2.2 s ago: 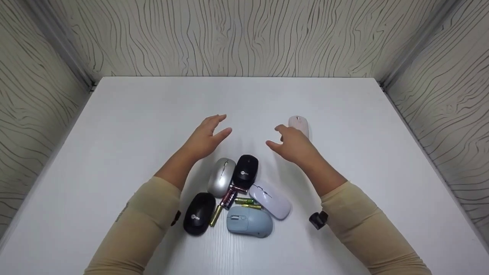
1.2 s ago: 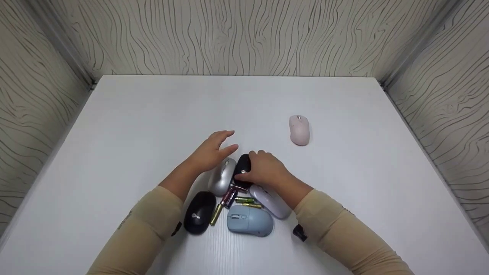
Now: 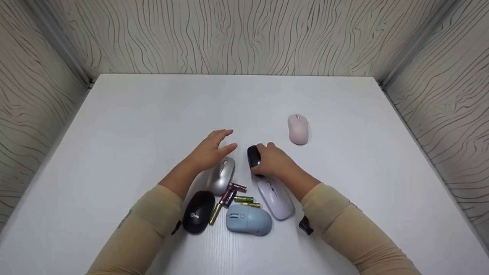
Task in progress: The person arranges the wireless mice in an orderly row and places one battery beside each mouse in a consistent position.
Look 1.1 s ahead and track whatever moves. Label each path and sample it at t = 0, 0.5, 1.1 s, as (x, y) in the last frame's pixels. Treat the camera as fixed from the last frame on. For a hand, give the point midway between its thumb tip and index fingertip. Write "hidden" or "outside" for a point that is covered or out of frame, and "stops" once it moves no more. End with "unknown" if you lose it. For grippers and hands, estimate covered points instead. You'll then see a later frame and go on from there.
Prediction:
small black wireless mouse: (257, 161) (257, 159) (256, 135)
right hand: (260, 165) (261, 161) (260, 137)

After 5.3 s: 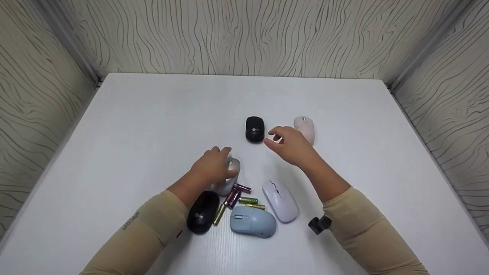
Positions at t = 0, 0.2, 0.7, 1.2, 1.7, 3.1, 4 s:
silver wireless mouse: (226, 176) (226, 176) (227, 175) (228, 174) (225, 164) (207, 128) (205, 128)
left hand: (239, 167) (240, 174) (237, 177) (234, 179) (230, 169) (214, 132) (214, 133)
right hand: (272, 145) (271, 146) (270, 147) (269, 148) (269, 141) (257, 129) (259, 131)

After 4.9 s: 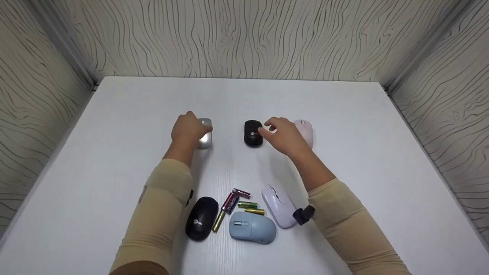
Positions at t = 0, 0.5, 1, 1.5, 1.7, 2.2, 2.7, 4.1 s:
rounded black wireless mouse: (202, 218) (202, 218) (202, 218) (202, 218) (201, 218) (200, 214) (201, 184) (201, 171)
left hand: (208, 129) (214, 139) (220, 179) (217, 216) (216, 220) (214, 219) (213, 183) (213, 173)
right hand: (268, 135) (278, 143) (278, 144) (277, 145) (278, 145) (277, 145) (270, 143) (263, 140)

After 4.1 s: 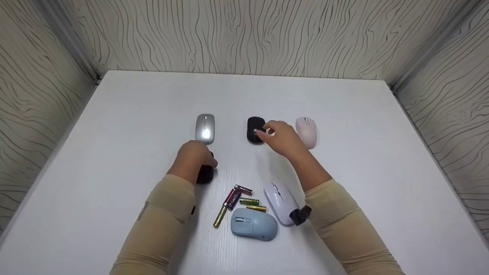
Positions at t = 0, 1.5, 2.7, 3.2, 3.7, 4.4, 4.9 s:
light blue wireless mouse: (254, 224) (254, 224) (254, 223) (253, 217) (257, 170) (258, 162) (258, 165)
left hand: (215, 170) (248, 157) (247, 163) (246, 161) (244, 144) (247, 146) (247, 150)
right hand: (266, 138) (271, 164) (254, 232) (252, 222) (258, 175) (264, 159) (261, 159)

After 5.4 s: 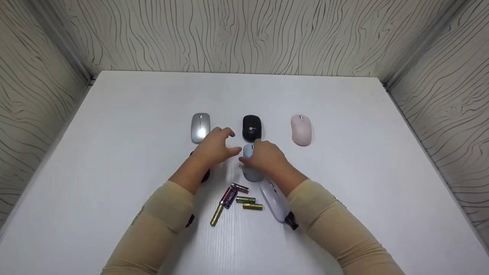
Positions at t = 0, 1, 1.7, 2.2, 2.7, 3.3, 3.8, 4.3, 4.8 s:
lavender wireless mouse: (277, 200) (277, 200) (279, 201) (279, 201) (281, 195) (296, 173) (309, 166) stops
left hand: (244, 149) (249, 156) (249, 168) (250, 169) (251, 167) (262, 160) (275, 158) (274, 159) (270, 158)
right hand: (255, 159) (275, 159) (275, 191) (275, 194) (278, 187) (295, 166) (311, 157) stops

